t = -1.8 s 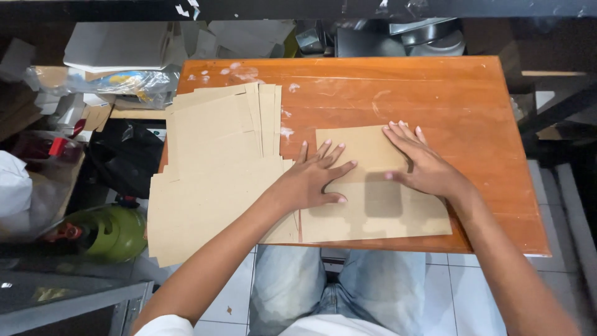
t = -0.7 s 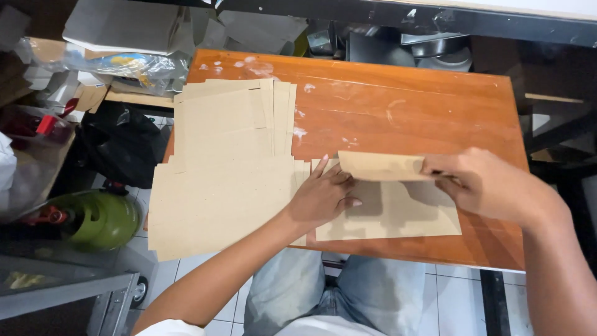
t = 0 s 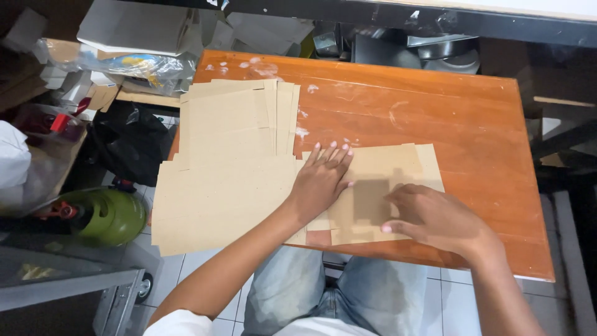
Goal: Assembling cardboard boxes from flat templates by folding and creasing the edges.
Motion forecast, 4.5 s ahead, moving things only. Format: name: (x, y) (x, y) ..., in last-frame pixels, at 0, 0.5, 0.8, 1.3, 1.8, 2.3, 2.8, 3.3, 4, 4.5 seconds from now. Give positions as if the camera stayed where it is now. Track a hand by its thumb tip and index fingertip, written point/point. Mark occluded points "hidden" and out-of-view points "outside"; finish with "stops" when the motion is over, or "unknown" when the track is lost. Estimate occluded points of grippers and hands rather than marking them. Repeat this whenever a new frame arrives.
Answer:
brown cardboard box template: (373, 189) (377, 189) (380, 191) (375, 194) (382, 188) (374, 163) (383, 157) (383, 164) (378, 164) (380, 156)
left hand: (353, 183)/(351, 153) (353, 179)/(337, 147) (353, 180)/(336, 147) (340, 269)/(362, 209) (343, 238)/(362, 201) (283, 94)/(307, 66) (316, 228)/(327, 186) (327, 211)/(338, 191) (314, 242)/(331, 201) (337, 212)/(336, 179)
right hand: (382, 226)/(388, 202) (342, 180)/(344, 153) (404, 168)/(400, 148) (426, 169)/(419, 154) (454, 213)/(448, 185) (451, 133)/(474, 92) (370, 237)/(369, 195) (328, 248)/(338, 219) (334, 246)/(362, 187) (334, 234)/(360, 180)

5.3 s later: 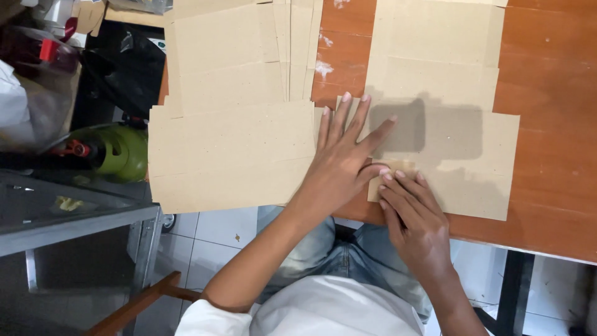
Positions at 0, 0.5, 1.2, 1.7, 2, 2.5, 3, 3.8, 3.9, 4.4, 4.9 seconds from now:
brown cardboard box template: (431, 114) (431, 115) (425, 111) (425, 117) (426, 118) (431, 116) (433, 117) (433, 116) (431, 115) (428, 114) (402, 97)
left hand: (391, 164)/(394, 120) (381, 155)/(391, 125) (373, 229)/(378, 202) (364, 220)/(377, 204) (352, 155)/(359, 115) (357, 126)/(363, 90) (362, 120)/(353, 101) (362, 124)/(354, 102) (365, 126)/(354, 109) (385, 195)/(406, 160) (361, 176)/(392, 146)
right hand: (384, 198)/(380, 188) (367, 215)/(370, 196) (383, 170)/(400, 178) (380, 189)/(399, 179) (381, 194)/(396, 179) (380, 166)/(395, 170) (381, 196)/(395, 176) (382, 195)/(389, 165) (381, 197)/(384, 157) (444, 207)/(466, 191) (456, 198)/(515, 156)

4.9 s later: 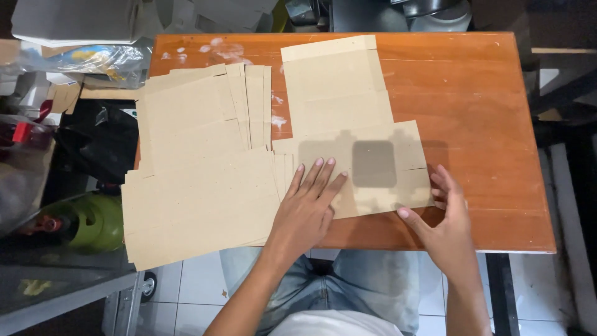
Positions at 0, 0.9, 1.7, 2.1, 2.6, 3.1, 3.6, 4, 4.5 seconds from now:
brown cardboard box template: (344, 133) (353, 131) stops
left hand: (323, 203)/(344, 174) (366, 214)/(370, 185) (370, 214)/(374, 181) (384, 204)/(383, 168) stops
right hand: (403, 209)/(441, 167) (399, 207)/(417, 180) (401, 192)/(394, 184) (402, 196)/(425, 172) (404, 199)/(416, 182) (403, 180)/(414, 179) (404, 206)/(411, 178) (400, 196)/(412, 174) (403, 170)/(417, 170)

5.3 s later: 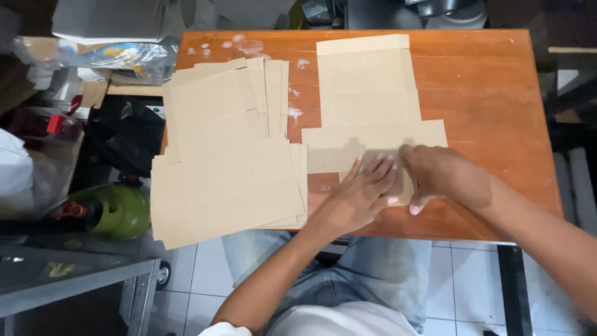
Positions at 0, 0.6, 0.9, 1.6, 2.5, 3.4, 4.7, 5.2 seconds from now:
brown cardboard box template: (372, 125) (377, 123) (383, 123) (393, 122) (391, 127) (360, 131) stops
left hand: (396, 198)/(400, 168) (326, 151)/(312, 126) (332, 136)/(317, 118) (332, 149)/(322, 132) (333, 135)/(326, 114) (335, 162)/(341, 140) (328, 143)/(336, 116) (316, 136)/(326, 109)
right hand: (415, 215)/(409, 163) (361, 155)/(345, 137) (366, 165)/(356, 142) (372, 175)/(367, 142) (370, 183)/(359, 150) (345, 190)/(355, 170) (332, 178)/(342, 169) (333, 175)/(340, 167)

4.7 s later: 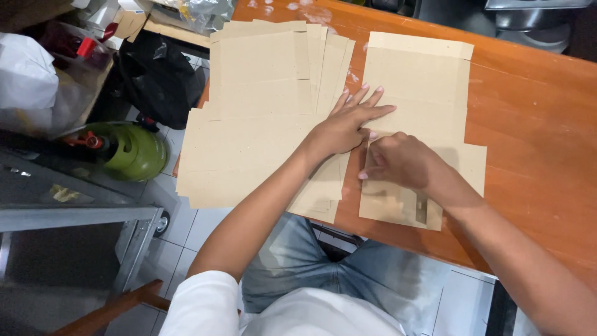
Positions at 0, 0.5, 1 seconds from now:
left hand: (374, 139)/(391, 111) (365, 128)/(385, 101) (381, 222)/(378, 184)

